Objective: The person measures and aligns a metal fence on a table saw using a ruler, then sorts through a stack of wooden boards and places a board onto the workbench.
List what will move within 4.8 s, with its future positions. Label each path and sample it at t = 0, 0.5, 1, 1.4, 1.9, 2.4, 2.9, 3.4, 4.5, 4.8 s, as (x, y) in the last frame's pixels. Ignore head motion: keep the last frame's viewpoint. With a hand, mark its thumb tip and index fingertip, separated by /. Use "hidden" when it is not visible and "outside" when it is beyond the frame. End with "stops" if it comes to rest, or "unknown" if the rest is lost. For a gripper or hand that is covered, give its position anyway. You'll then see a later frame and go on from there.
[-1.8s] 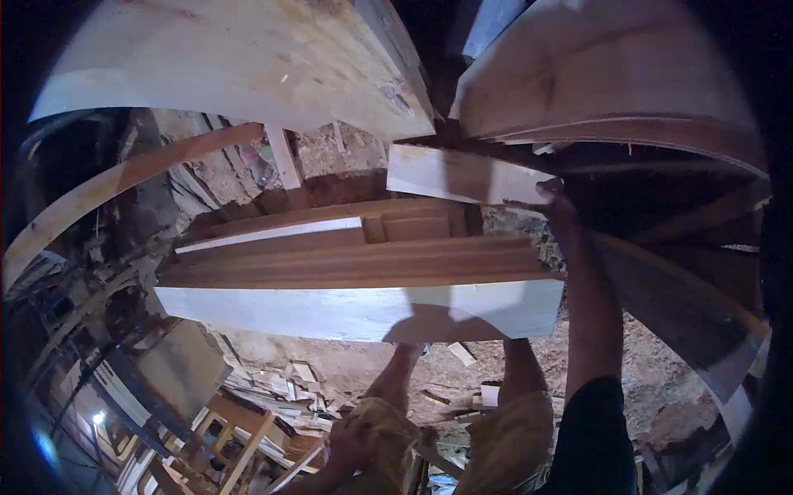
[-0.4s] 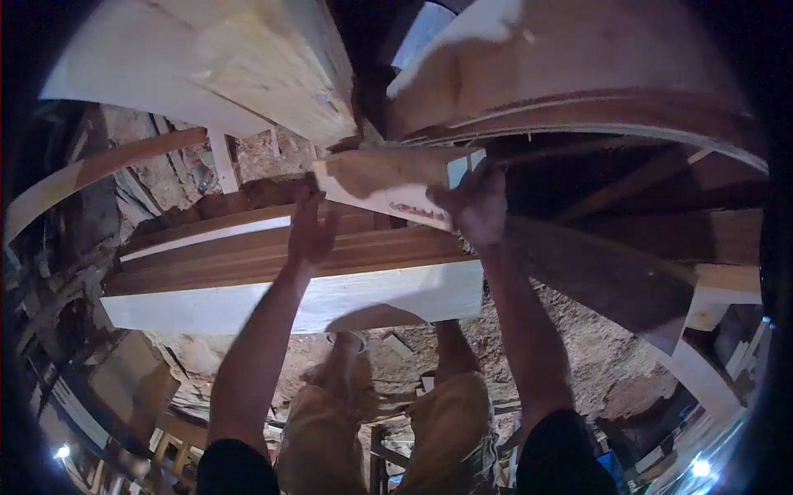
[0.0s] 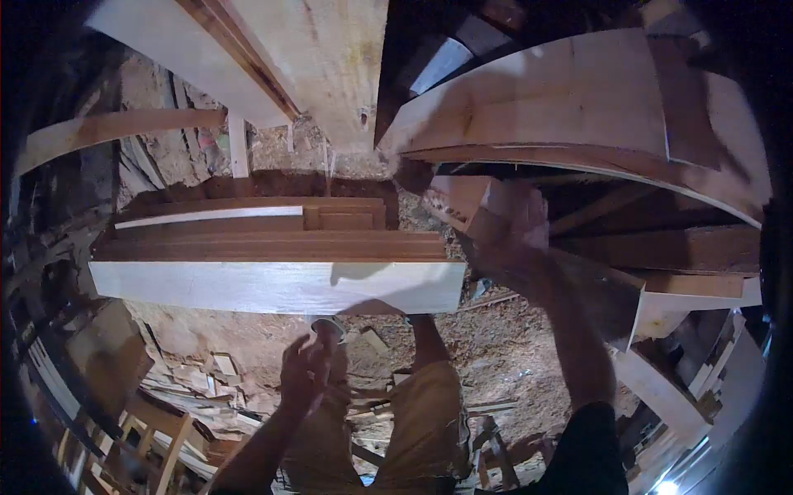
short wooden block: (461, 204) (478, 192) stops
bunch of thick wooden planks: (341, 68) (341, 68) (341, 68) (341, 68) outside outside (351, 20) (583, 96) (523, 74) (523, 74)
left hand: (326, 362)/(315, 343) (325, 428)/(317, 405) (319, 414)/(308, 395) (314, 408)/(294, 384) unknown
right hand: (488, 227)/(512, 180) (504, 221)/(526, 182) (518, 223)/(552, 180) unknown

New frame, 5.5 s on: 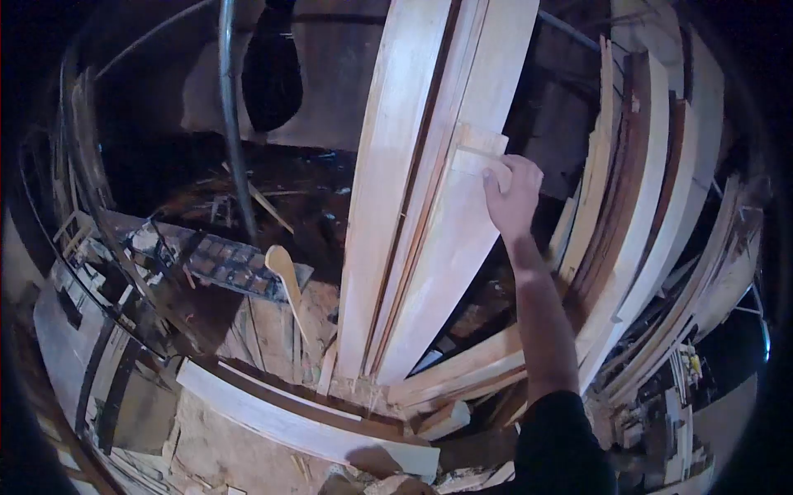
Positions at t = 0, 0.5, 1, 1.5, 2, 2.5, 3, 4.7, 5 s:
wide pale wooden board: (449, 260) (455, 285) (452, 268) (412, 272) (340, 290) (322, 295) (284, 294) hidden hidden
left hand: (286, 477)/(284, 476) (287, 476)/(286, 475) outside outside outside outside outside unknown
right hand: (489, 175)/(505, 157) (506, 204)/(521, 187) (469, 275)/(469, 262) (418, 292)/(421, 283) (340, 316)/(347, 305) (319, 325)/(333, 309) (283, 328)/(295, 309) unknown

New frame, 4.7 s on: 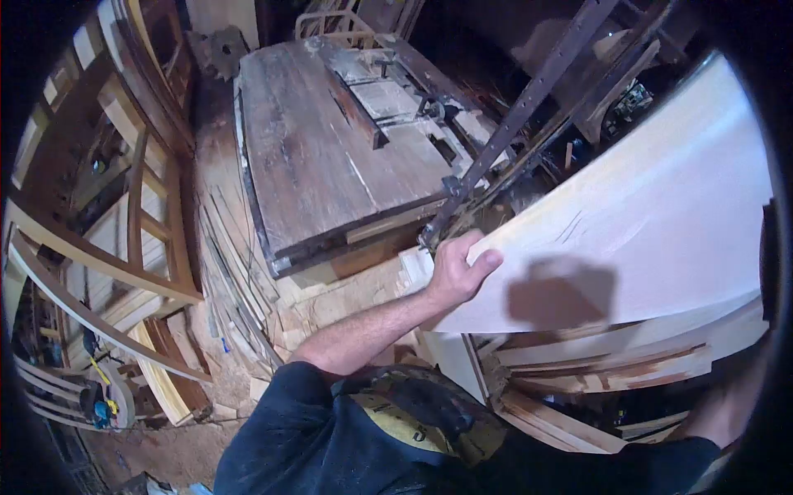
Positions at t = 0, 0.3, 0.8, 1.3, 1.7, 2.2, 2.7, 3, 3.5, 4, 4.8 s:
wide pale wooden board: hidden (600, 119) (481, 69) (418, 57) (347, 52) (300, 91) (294, 121) (280, 132) (270, 101) (308, 130) (340, 136)

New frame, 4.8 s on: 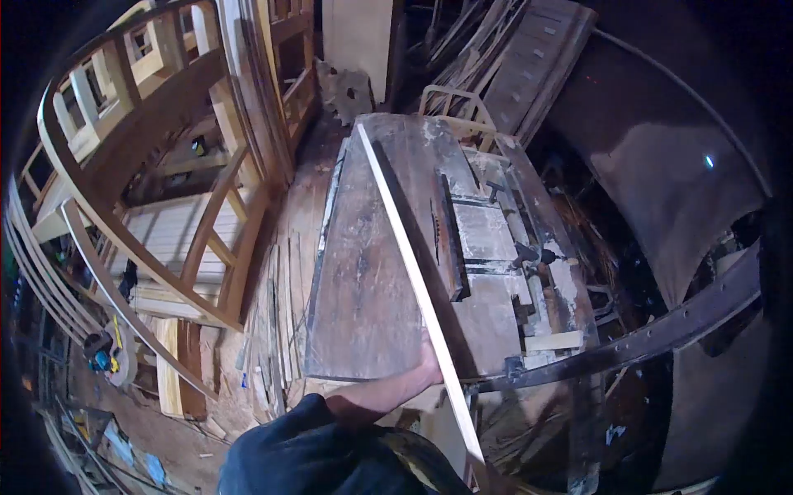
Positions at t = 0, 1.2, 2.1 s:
wide pale wooden board: (419, 285) (392, 293) (394, 308)
left hand: (427, 330)/(452, 335) (337, 340)/(339, 332) (339, 341)/(341, 333)
right hand: (473, 473)/(483, 460) (409, 382)/(411, 369) (422, 383)/(413, 379)

